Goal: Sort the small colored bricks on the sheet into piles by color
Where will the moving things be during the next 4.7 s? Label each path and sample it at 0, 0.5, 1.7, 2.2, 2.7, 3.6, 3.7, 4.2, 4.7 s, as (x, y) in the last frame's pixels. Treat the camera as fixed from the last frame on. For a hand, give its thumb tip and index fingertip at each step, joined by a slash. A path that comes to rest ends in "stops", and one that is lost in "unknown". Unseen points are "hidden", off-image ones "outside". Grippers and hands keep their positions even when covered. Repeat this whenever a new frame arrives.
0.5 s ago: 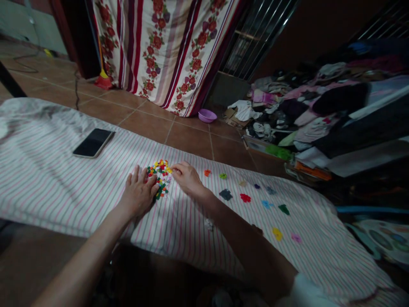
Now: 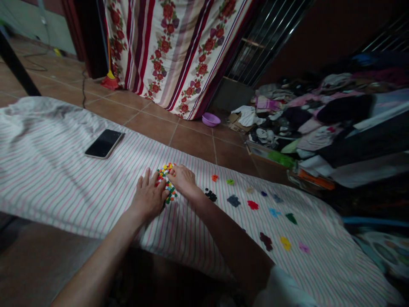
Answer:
pile of mixed colored bricks: (167, 182) (169, 178) (171, 178) (172, 175) (173, 175) (174, 177) (176, 177) (169, 185) (169, 185)
left hand: (166, 193)/(166, 182) (169, 183)/(169, 172) (166, 193)/(166, 184) (172, 192)/(172, 184) (172, 189)/(173, 183) (173, 182)/(171, 176) (178, 182)/(175, 176) (205, 200)/(208, 193) (204, 199)/(207, 193)

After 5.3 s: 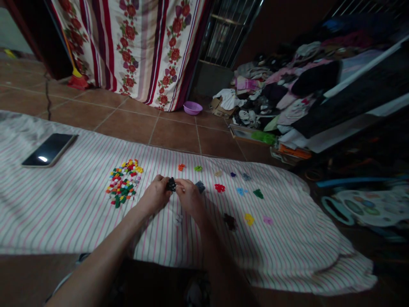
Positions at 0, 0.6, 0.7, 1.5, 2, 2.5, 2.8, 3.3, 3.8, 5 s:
left hand: (167, 191)/(171, 184) (163, 189)/(168, 192) (163, 189)/(168, 192) (166, 191)/(169, 187) stops
right hand: (180, 187)/(172, 181) (180, 190)/(174, 189) (180, 191)/(173, 190) (181, 189)/(175, 186) (182, 188)/(174, 186) (181, 187)/(173, 183) (179, 186)/(171, 179) (178, 185)/(171, 178) (181, 181)/(174, 173) (185, 173)/(184, 161)

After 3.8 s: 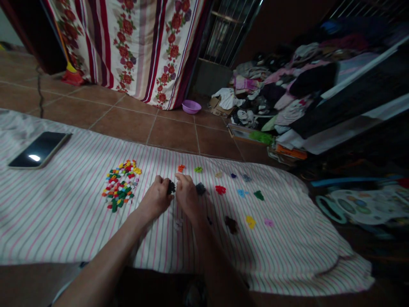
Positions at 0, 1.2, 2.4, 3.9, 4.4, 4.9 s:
left hand: (169, 195)/(170, 186) (169, 195)/(170, 187) (168, 193)/(168, 190) (170, 194)/(169, 191) (174, 196)/(173, 193) (174, 197)/(176, 195)
right hand: (181, 182)/(173, 175) (185, 174)/(184, 162) (228, 192)/(220, 184) (221, 194)/(216, 192) (221, 193)/(216, 192) (219, 192)/(215, 191)

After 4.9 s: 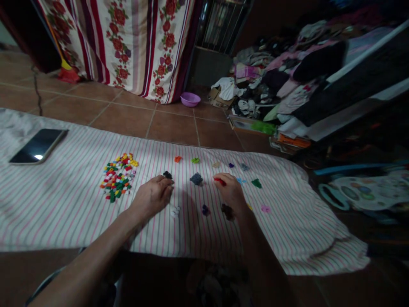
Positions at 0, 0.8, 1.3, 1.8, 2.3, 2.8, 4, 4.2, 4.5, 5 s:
left hand: (170, 186)/(173, 185) (167, 185)/(167, 184) (167, 187)/(166, 185) (168, 186)/(167, 184) (171, 185)/(173, 184) (164, 183)/(166, 182) stops
right hand: (216, 181)/(213, 180) (239, 180)/(233, 176) (248, 214)/(240, 202) (247, 214)/(241, 211) (243, 182)/(236, 179) (234, 168)/(227, 163) (201, 209)/(199, 212) (202, 210)/(199, 211) (200, 210)/(198, 211) (199, 212)/(196, 213)

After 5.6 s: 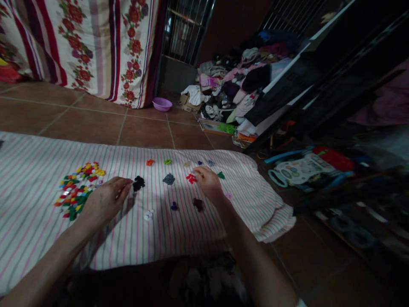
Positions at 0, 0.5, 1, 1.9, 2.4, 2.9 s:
left hand: (131, 185)/(132, 186) (123, 182)/(125, 184) (121, 182)/(124, 184) (91, 179)/(98, 179) (82, 199)/(87, 198) unknown
right hand: (198, 174)/(191, 172) (200, 164)/(195, 162) (198, 163)/(197, 164) (116, 172)/(112, 177) (85, 208)/(79, 213) (96, 183)/(88, 181)

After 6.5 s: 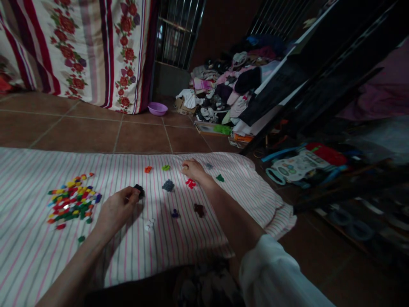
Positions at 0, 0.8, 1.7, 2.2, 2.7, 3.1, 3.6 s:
left hand: (136, 191)/(136, 196) (128, 193)/(130, 196) (127, 193)/(128, 196) (125, 195)/(128, 196) unknown
right hand: (182, 171)/(181, 167) (190, 166)/(186, 166) (190, 166)/(187, 167) (189, 166)/(185, 167) (209, 163)/(206, 161) (207, 168)/(204, 163) (205, 167)/(201, 164)

